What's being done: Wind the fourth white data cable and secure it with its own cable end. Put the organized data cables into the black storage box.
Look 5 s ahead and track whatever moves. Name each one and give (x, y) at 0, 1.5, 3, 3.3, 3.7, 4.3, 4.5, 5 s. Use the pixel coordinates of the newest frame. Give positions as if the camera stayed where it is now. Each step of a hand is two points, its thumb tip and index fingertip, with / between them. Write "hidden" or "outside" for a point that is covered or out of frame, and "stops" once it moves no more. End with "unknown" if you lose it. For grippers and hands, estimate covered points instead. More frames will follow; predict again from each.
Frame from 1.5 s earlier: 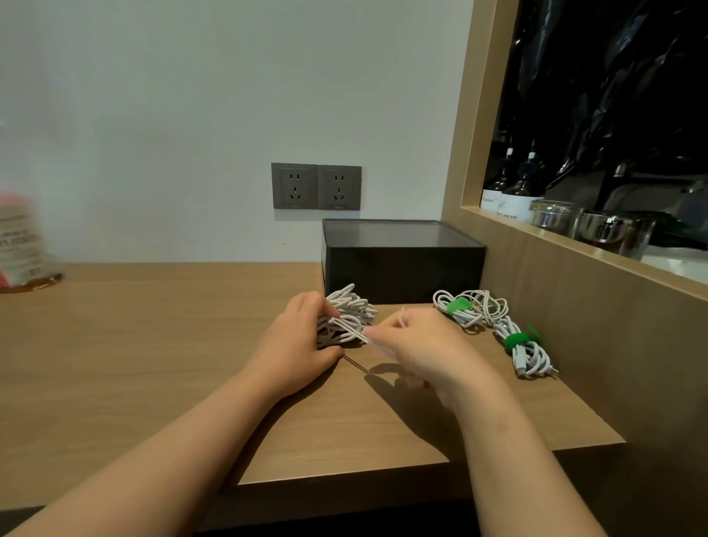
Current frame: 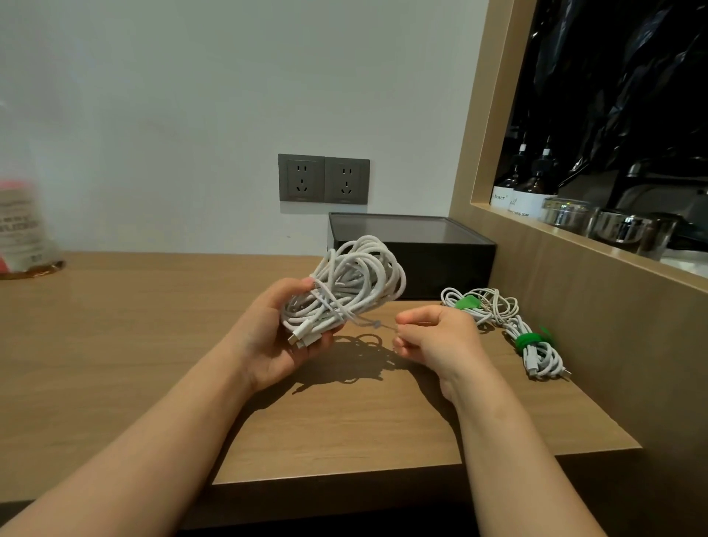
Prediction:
large coiled white cable: (345, 290) (431, 312) (455, 313) stops
black storage box drawer: (330, 238) (330, 238) (329, 242) (328, 242) (322, 249) (310, 249) stops
left hand: (320, 279)/(342, 286) (385, 304)/(387, 303) (325, 261)/(333, 252) (323, 268)/(331, 248) (309, 262)/(310, 252) (317, 259)/(315, 234) (307, 243)/(310, 239) (308, 248)/(318, 243)
right hand: (395, 328)/(392, 320) (434, 297)/(458, 282) (352, 255)/(357, 237) (355, 271)/(359, 240) (358, 267)/(359, 238) (345, 282)/(347, 239) stops

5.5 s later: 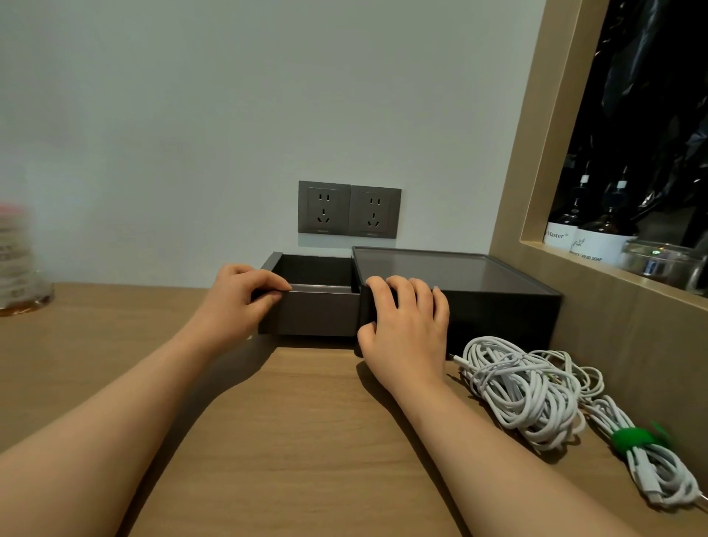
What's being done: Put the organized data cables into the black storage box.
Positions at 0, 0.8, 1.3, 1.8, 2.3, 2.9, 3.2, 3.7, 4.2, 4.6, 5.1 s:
large coiled white cable: (522, 392) (522, 392) (522, 392) (483, 392) (382, 369) (318, 291) (314, 253) (330, 284) (352, 279) (349, 281) (345, 282)
black storage box drawer: (312, 299) (285, 300) stops
left hand: (278, 291)/(291, 286) (301, 301)/(308, 274) (396, 364)/(398, 307) (408, 367)/(406, 347) (363, 326)/(376, 339) (320, 268)/(323, 276) (317, 229)/(304, 235) (331, 270)/(316, 249) (356, 281)/(354, 280) (343, 278)/(346, 283) (424, 376)/(442, 346)
right hand: (373, 325)/(374, 283) (370, 318)/(371, 272) (458, 365)/(465, 326) (489, 386)/(492, 352) (404, 338)/(403, 330) (353, 266)/(337, 271) (364, 260)/(360, 261) (387, 258)/(383, 273) (387, 261)/(383, 282) (382, 293)/(384, 289) (480, 375)/(471, 354)

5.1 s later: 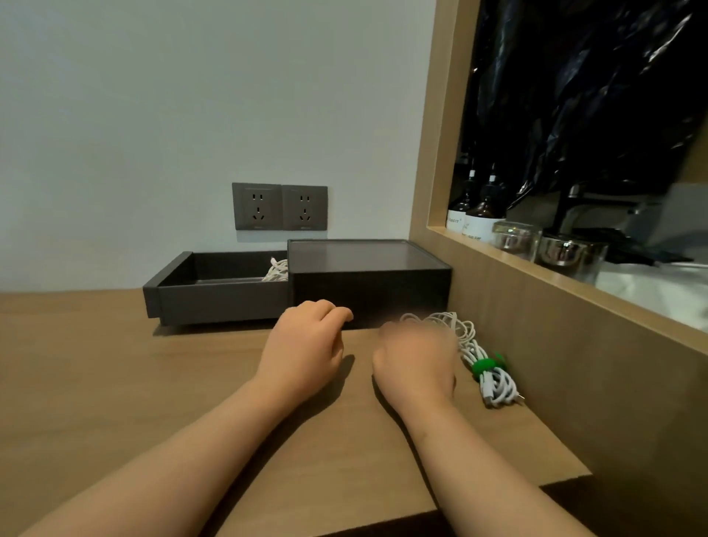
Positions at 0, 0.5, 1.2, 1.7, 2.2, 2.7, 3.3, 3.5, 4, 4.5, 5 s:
thin coiled white cable: (454, 326) (454, 326) (390, 330) (244, 335) (265, 337) (238, 305) (250, 265) (260, 277) (252, 277) stops
white cable with light green strap: (415, 321) (429, 328) (359, 343) (221, 356) (226, 359) (226, 359) (226, 359) (226, 359) (226, 359) (225, 355) (217, 265)
white cable with dark green strap: (488, 371) (453, 360) (404, 345) (281, 352) (296, 353) (291, 352) (277, 327) (277, 327) (292, 332) (292, 334) (286, 329)
left hand: (339, 340)/(353, 315) (407, 341)/(428, 307) (375, 354)/(368, 329) (248, 355)/(245, 318) (257, 327)/(269, 307) (232, 296)/(228, 287) (232, 254)/(237, 255) (239, 266)/(242, 269) (236, 268)/(246, 267) (251, 366)/(249, 337) (229, 263)/(208, 271)
right hand: (381, 334)/(377, 320) (447, 346)/(447, 320) (397, 348)/(382, 323) (261, 352)/(252, 324) (281, 335)/(284, 333) (276, 333)/(276, 328) (272, 311)/(272, 310) (273, 311)/(273, 309) (280, 334)/(286, 309) (283, 342)/(288, 317) (285, 337)/(282, 311)

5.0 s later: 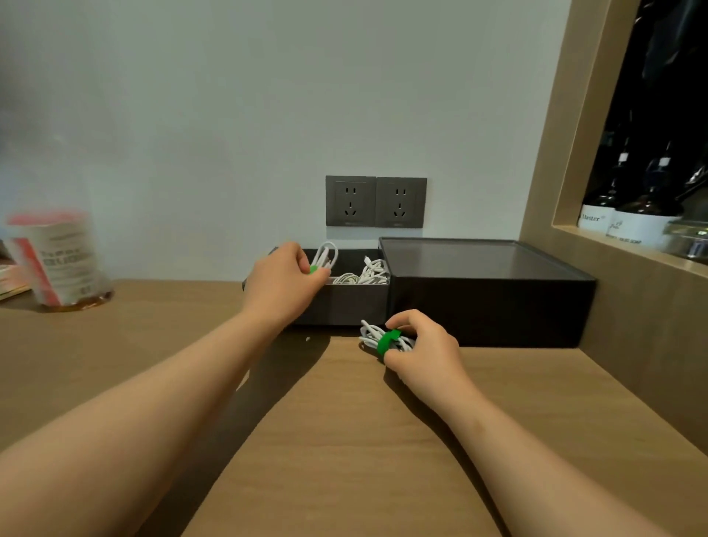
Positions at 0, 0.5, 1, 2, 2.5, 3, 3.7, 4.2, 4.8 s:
black storage box drawer: (321, 292) (321, 292) (321, 292) (321, 292) (321, 292) (321, 292) (329, 292) (338, 291) (330, 291)
white cable with light green strap: (316, 265) (331, 280) stops
white cable with dark green strap: (388, 342) (384, 339) (370, 330) (306, 246) (314, 281) stops
left hand: (326, 262)/(305, 270) (324, 274)/(310, 273) (331, 283)/(337, 257) (308, 237)/(295, 246) (301, 253)/(286, 272) (265, 254)/(276, 242) (267, 274)/(279, 280) (284, 274)/(302, 274) (283, 277)/(289, 269)
right hand: (384, 349)/(380, 319) (374, 348)/(372, 318) (364, 340)/(368, 305) (380, 309)/(384, 292) (378, 314)/(377, 305) (383, 318)/(376, 318) (410, 308)/(400, 309) (406, 309)/(399, 296) (372, 304)/(376, 288)

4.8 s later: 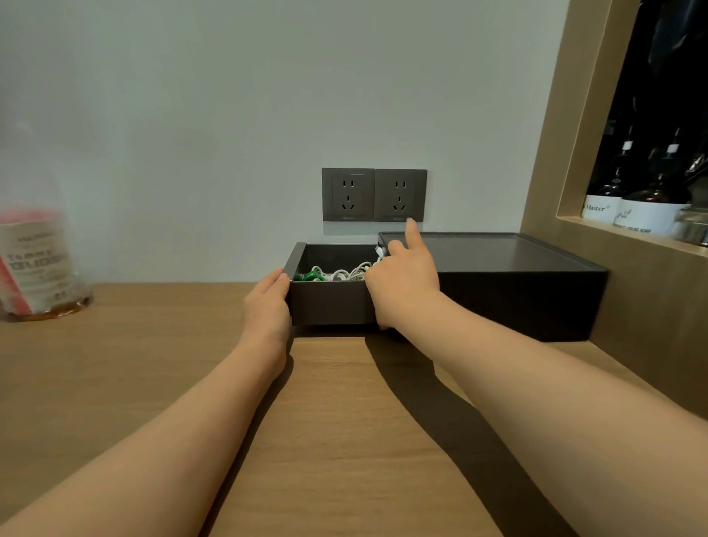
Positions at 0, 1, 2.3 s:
black storage box drawer: (333, 289) (334, 288) (395, 287)
left hand: (281, 275)/(286, 267) (286, 273)/(287, 264) (396, 282)/(425, 272)
right hand: (378, 302)/(380, 285) (374, 307)/(373, 254) (424, 286)/(432, 250)

